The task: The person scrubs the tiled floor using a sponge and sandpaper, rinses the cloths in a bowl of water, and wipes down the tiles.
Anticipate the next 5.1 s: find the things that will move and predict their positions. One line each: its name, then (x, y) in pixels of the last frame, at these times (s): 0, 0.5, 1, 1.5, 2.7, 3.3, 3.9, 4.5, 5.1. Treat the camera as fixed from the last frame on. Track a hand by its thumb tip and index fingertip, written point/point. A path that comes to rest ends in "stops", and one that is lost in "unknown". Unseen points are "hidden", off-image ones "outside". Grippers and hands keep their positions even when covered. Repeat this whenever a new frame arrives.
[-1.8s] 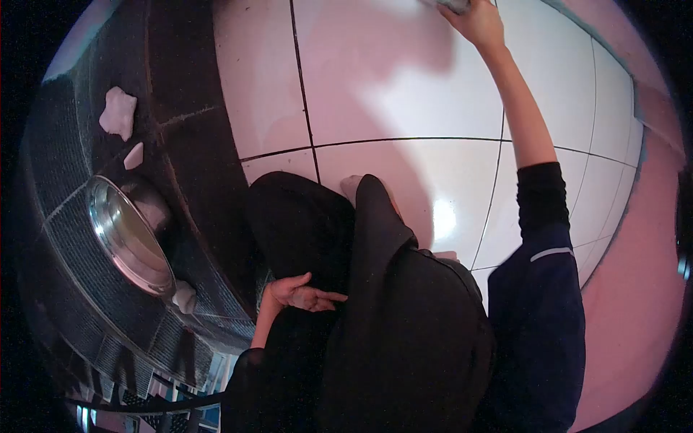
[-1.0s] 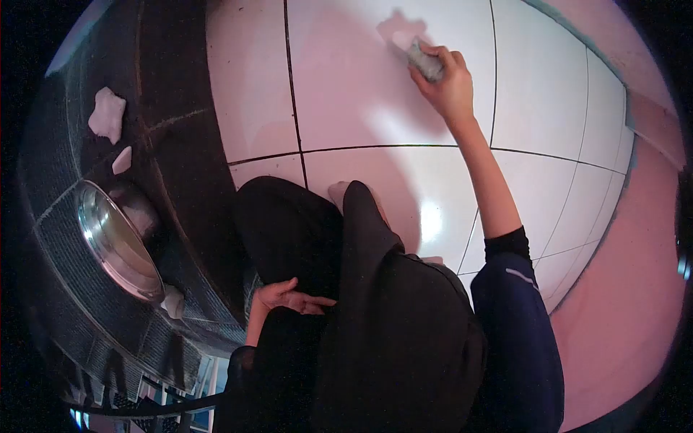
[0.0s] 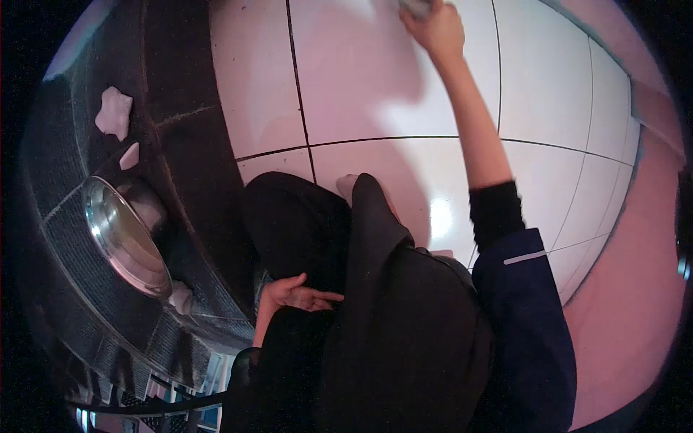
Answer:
pale pink sponge with gray-green sandpaper: (413, 6) (406, 22) (398, 39) (391, 62) (386, 6) hidden hidden (392, 18) (416, 2)
left hand: (299, 258)/(341, 299) (307, 266)/(334, 286) (303, 263)/(334, 291) (301, 252)/(342, 296) (304, 265)/(337, 295) (305, 269)/(336, 300) (298, 253)/(336, 289) (301, 266)/(335, 292) (297, 255)/(335, 294)
right hand: (404, 8)/outside outside (390, 46)/(401, 26) (383, 64)/(394, 44) (374, 14)/outside outside outside (380, 23)/(398, 8) (411, 10)/outside

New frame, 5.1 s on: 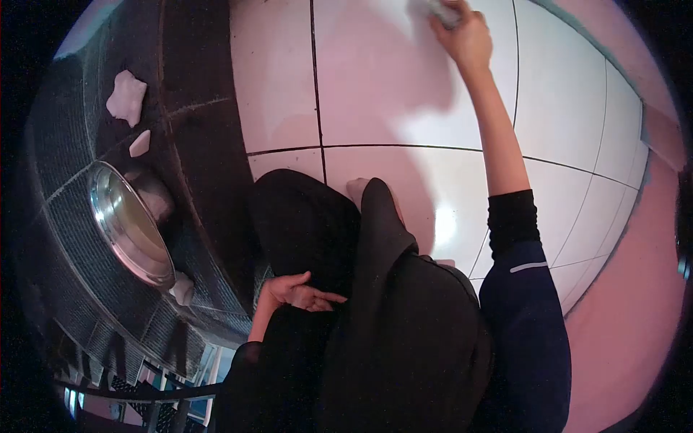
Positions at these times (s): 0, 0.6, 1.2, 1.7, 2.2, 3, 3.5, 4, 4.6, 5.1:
pale pink sponge with gray-green sandpaper: (442, 12) (458, 23) (460, 35) (456, 166) (459, 183) (453, 154) (456, 149) (454, 180) stops
gray-green cloth: (182, 288) (182, 288) (182, 288) (182, 288) (182, 288) (126, 337) (132, 227) (101, 248) (79, 277) (94, 247)
left hand: (303, 255)/(339, 297) (308, 258)/(348, 304) (302, 259)/(342, 300) (288, 292)/(324, 307) (200, 281)/(170, 287) (109, 339)/(108, 325) (157, 222)/(144, 210) (75, 256)/(77, 236) (66, 302)/(64, 282) (108, 287)/(99, 284)
right hand: (436, 19)/(447, 2) (436, 22)/(459, 16) (447, 37)/(468, 31) (447, 168)/(464, 154) (450, 193)/(463, 182) (456, 183)/(472, 172) (459, 176)/(476, 164) (435, 185)/(447, 176) (55, 247)/(87, 227) (77, 238)/(92, 238)

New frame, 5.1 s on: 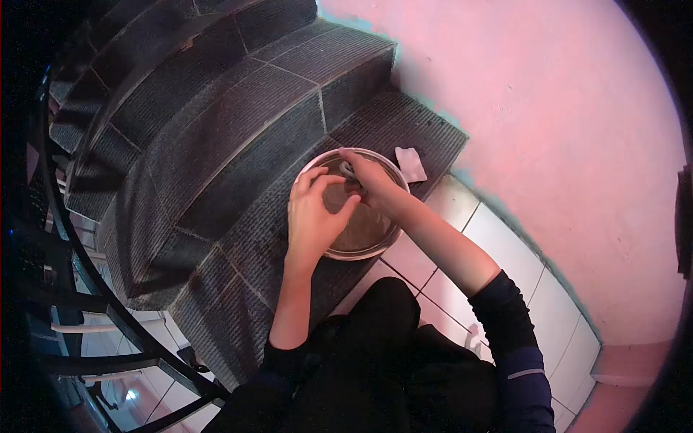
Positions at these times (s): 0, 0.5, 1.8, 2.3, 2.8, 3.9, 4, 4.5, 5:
gray-green cloth: (349, 171) (342, 169) (487, 287) (485, 293) (480, 298) (460, 297) (458, 297) stops
left hand: (351, 196)/(341, 183) (337, 185)/(328, 172) (470, 277)/(466, 271) (465, 287)/(469, 272) (471, 305)/(479, 290) (443, 279)/(447, 273) (433, 284)/(438, 280) (440, 245)/(438, 240) (441, 244)/(439, 240)
right hand: (342, 147)/(339, 163) (340, 140)/(328, 156) (496, 291)/(503, 281) (501, 313)/(505, 290) (484, 309)/(482, 295) (480, 299)/(479, 297) (472, 310)/(472, 308) (439, 310)/(435, 287) (439, 305)/(432, 288)

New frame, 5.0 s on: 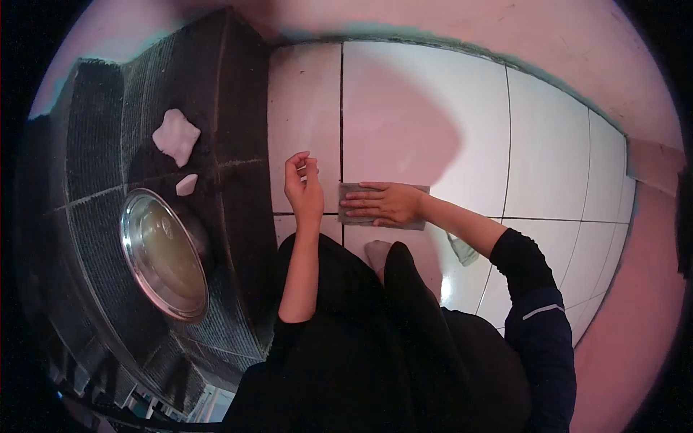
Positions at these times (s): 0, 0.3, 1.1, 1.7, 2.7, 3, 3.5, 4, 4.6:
gray-green cloth: (383, 206) (383, 206) (376, 184) (376, 171) (383, 144) (390, 136) (406, 127) (429, 126) hidden
right hand: (373, 222)/(348, 209) (372, 219)/(348, 210) (364, 193)/(340, 180) (360, 176)/(342, 157) (370, 143)/(357, 119) (379, 131)/(368, 107) (396, 118)/(391, 93) (420, 114)/(421, 89) unknown

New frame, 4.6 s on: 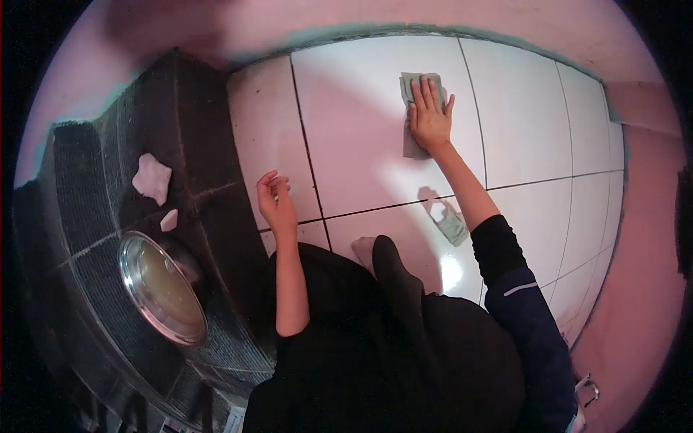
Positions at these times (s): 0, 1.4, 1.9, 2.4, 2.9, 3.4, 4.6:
gray-green cloth: hidden (510, 127) (268, 165) (172, 334) (159, 292) (171, 290) (159, 285)
left hand: (281, 176)/(276, 169) (290, 171)/(285, 164) (270, 286)/(236, 270) (224, 355)/(208, 368) (179, 315)/(171, 313) (185, 305)/(181, 302) (180, 307)/(175, 303)

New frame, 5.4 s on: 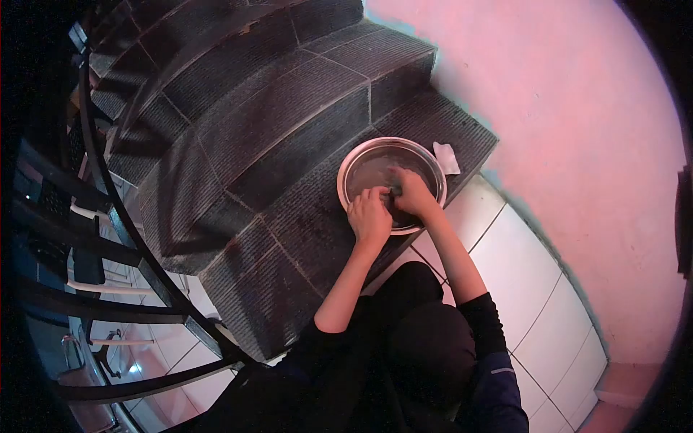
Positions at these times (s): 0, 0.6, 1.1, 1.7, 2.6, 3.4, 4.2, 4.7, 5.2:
gray-green cloth: (392, 187) (395, 173) (398, 175) (409, 174) (416, 168) (486, 298) (484, 293) (531, 321) (505, 306)
left hand: (382, 200)/(383, 187) (388, 197)/(377, 170) (387, 201)/(379, 176) (384, 201)/(377, 175) (398, 194)/(387, 170) (483, 283)/(480, 283) (463, 247)/(459, 243) (461, 247)/(458, 242) (465, 250)/(463, 246)
right hand: (392, 192)/(387, 169) (404, 171)/(395, 150) (390, 180)/(386, 163) (392, 162)/(402, 182) (418, 174)/(416, 155) (490, 306)/(501, 302) (464, 286)/(465, 267) (541, 305)/(552, 299) (501, 285)/(515, 274)

